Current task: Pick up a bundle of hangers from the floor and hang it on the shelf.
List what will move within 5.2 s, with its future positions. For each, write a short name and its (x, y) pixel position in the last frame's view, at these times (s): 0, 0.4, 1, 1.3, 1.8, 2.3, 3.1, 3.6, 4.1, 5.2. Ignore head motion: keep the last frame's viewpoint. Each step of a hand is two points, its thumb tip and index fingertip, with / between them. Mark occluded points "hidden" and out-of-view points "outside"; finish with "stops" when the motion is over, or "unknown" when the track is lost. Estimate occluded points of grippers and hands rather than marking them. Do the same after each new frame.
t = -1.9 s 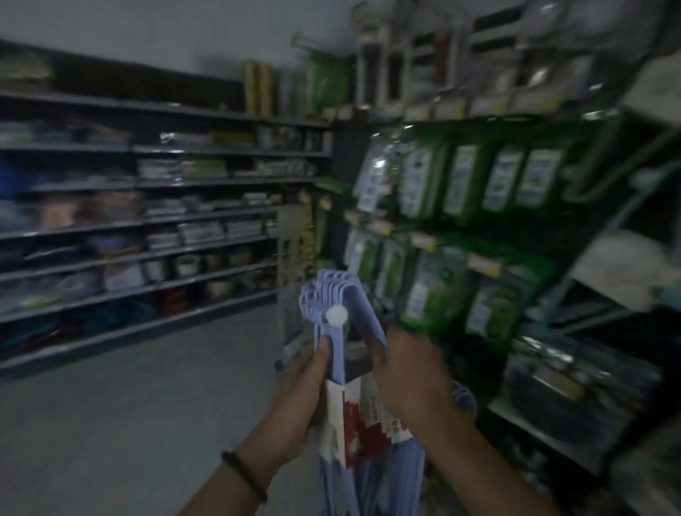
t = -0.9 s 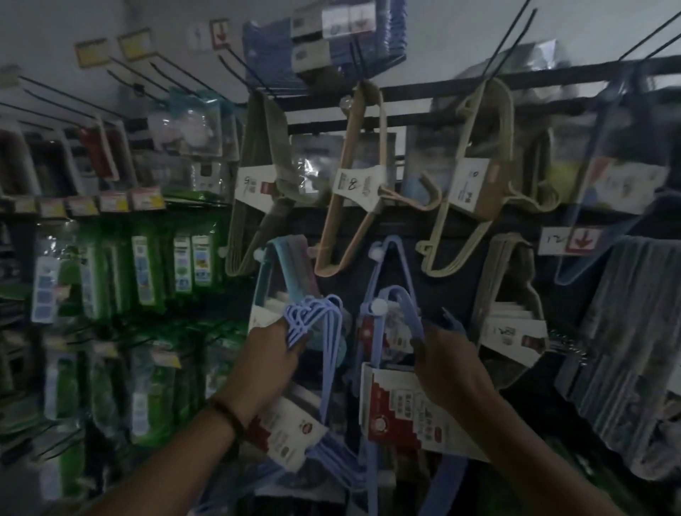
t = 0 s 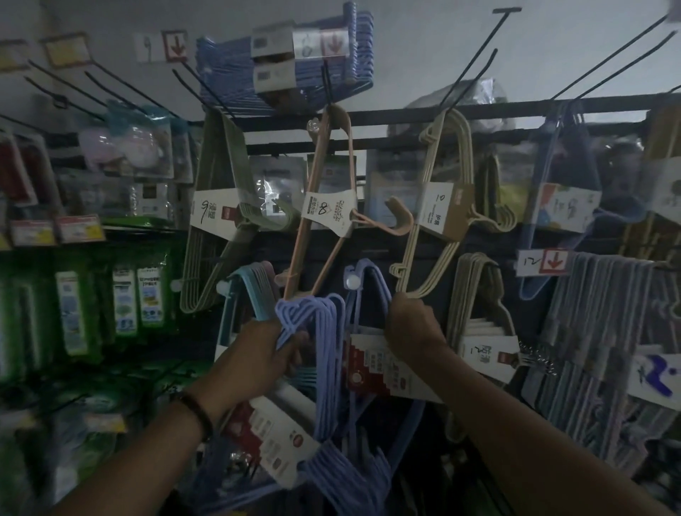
blue wide hanger bundle with red and white label: (383, 369) (394, 353) (374, 344) (374, 344) (374, 344) (374, 344) hidden hidden hidden hidden
blue thin hanger bundle with red and white label: (282, 434) (316, 422) (367, 408) (375, 396) (379, 383) (373, 384) hidden hidden hidden hidden
left hand: (299, 333)/(294, 361) (319, 314)/(321, 325) (359, 310)/(351, 301) (358, 305)/(356, 308) (363, 320)/(344, 304) (355, 332)/(350, 318) unknown
right hand: (396, 314)/(397, 311) (390, 284)/(400, 291) (381, 307)/(387, 301) (384, 291)/(391, 303) (385, 304)/(392, 305) (376, 306)/(385, 310) outside outside outside outside

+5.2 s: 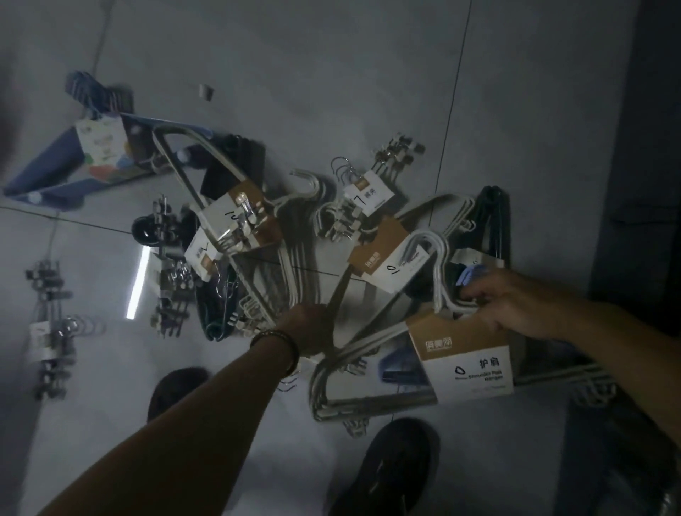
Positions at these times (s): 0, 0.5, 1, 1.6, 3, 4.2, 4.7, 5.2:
grey hanger bundle with brown and white label: (463, 356) (385, 370) (347, 319) (305, 325) hidden hidden hidden hidden
grey hanger bundle with brown and white label: (388, 255) (300, 315) (258, 318) (198, 327) hidden hidden hidden hidden
left hand: (331, 320)/(324, 321) (250, 341)/(252, 348) (260, 363)/(258, 354) (170, 326)/(191, 307) unknown
right hand: (483, 321)/(471, 327) (408, 337)/(411, 336) (332, 307)/(336, 275) (290, 322)/(307, 305) unknown

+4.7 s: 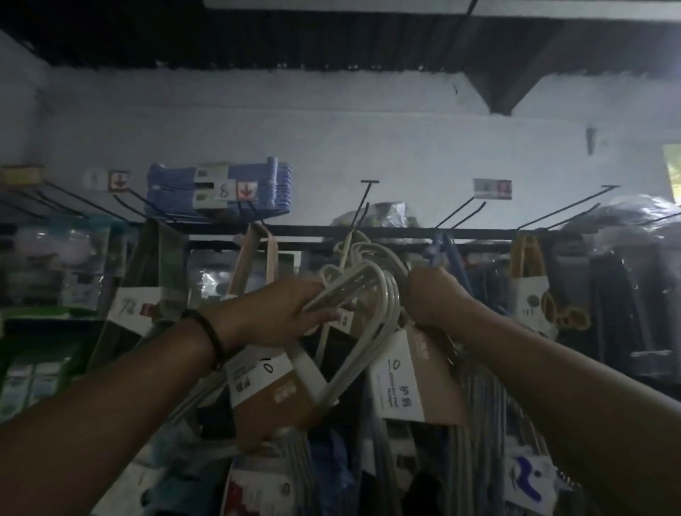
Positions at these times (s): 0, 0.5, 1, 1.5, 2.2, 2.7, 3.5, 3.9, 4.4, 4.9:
grey hanger bundle with brown and white label: (413, 375) (386, 304) (360, 296) (383, 309) (384, 291) (384, 291) hidden hidden hidden hidden
grey hanger bundle with brown and white label: (271, 392) (257, 319) (282, 316) (314, 323) (327, 320) (364, 301) (357, 313) (361, 311) hidden hidden
left hand: (340, 311)/(356, 305) (327, 251)/(330, 262) (327, 239)/(331, 251) (347, 247)/(356, 246) (332, 245)/(334, 256) (356, 223)/(353, 244) (357, 328)/(347, 289) (337, 361)/(330, 362) unknown
right hand: (409, 295)/(416, 299) (391, 234)/(400, 234) (375, 237)/(382, 242) (392, 246)/(397, 258) (385, 222)/(391, 230) (387, 241)/(393, 249) (376, 278)/(381, 281) (362, 270)/(373, 284) outside unknown

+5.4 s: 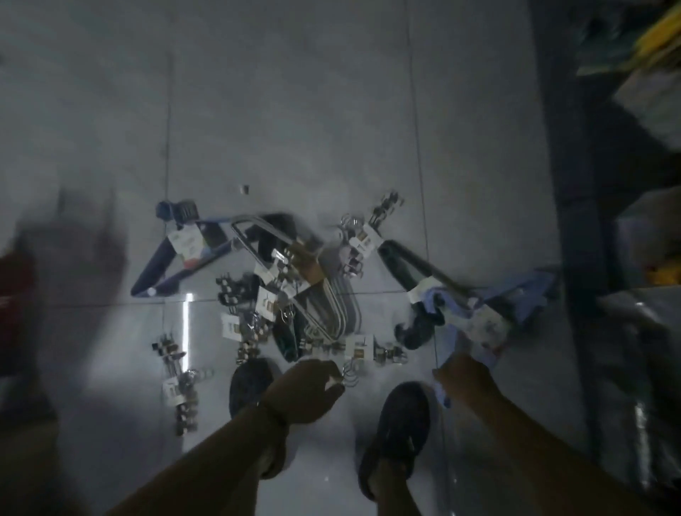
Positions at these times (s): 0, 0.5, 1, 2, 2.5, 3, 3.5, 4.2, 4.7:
grey hanger bundle with brown and white label: (298, 268) (293, 271) (293, 279) (320, 334) (315, 324) (306, 341) (336, 320) hidden hidden
dark green hanger bundle with white label: (424, 289) (424, 289) (424, 289) (409, 298) (351, 247) (311, 340) (317, 348) hidden hidden
left hand: (342, 384)/(337, 381) (310, 310)/(302, 302) (293, 286)/(292, 285) (316, 340)/(311, 330) (311, 332)/(305, 323) (300, 322)/(308, 326) (314, 343)/(311, 329) unknown
right hand: (439, 371)/(441, 368) (320, 302)/(327, 300) (320, 305)/(315, 318) (390, 348)/(399, 345) (366, 298)/(379, 275) (360, 329)/(355, 333) (361, 317)/(384, 296) unknown

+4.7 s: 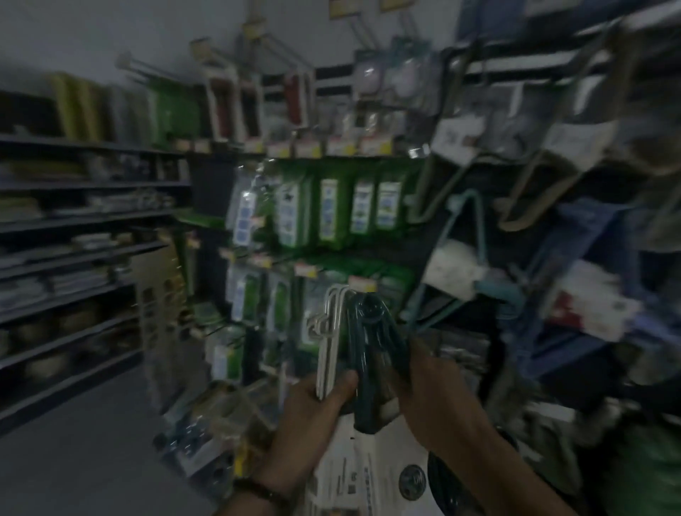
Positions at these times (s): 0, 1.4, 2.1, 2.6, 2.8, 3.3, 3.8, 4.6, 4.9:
grey hanger bundle with brown and white label: (335, 457) outside outside outside outside outside outside outside outside
dark green hanger bundle with white label: (392, 457) outside outside outside outside outside stops
left hand: (353, 372)/(360, 387) outside outside outside outside outside outside outside outside

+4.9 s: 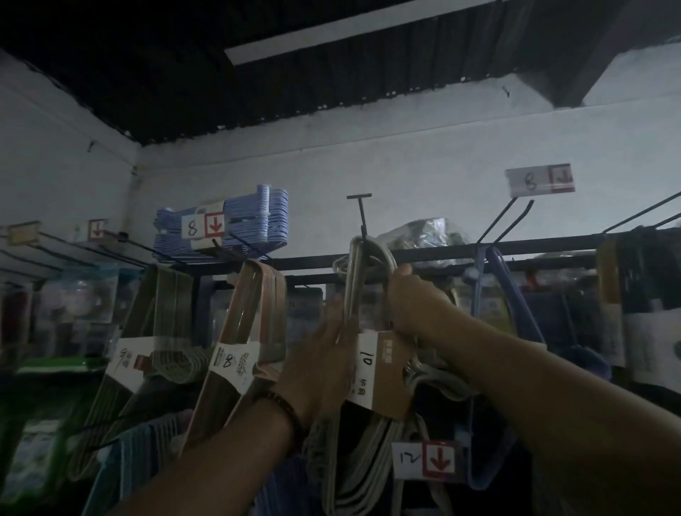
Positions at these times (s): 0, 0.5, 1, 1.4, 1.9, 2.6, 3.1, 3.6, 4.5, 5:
grey hanger bundle with brown and white label: (378, 372) (346, 380) hidden hidden hidden hidden hidden hidden hidden hidden
left hand: (350, 366)/(359, 303) (221, 496)/(232, 471) unknown
right hand: (395, 304)/(402, 283) (257, 352)/(281, 345) unknown

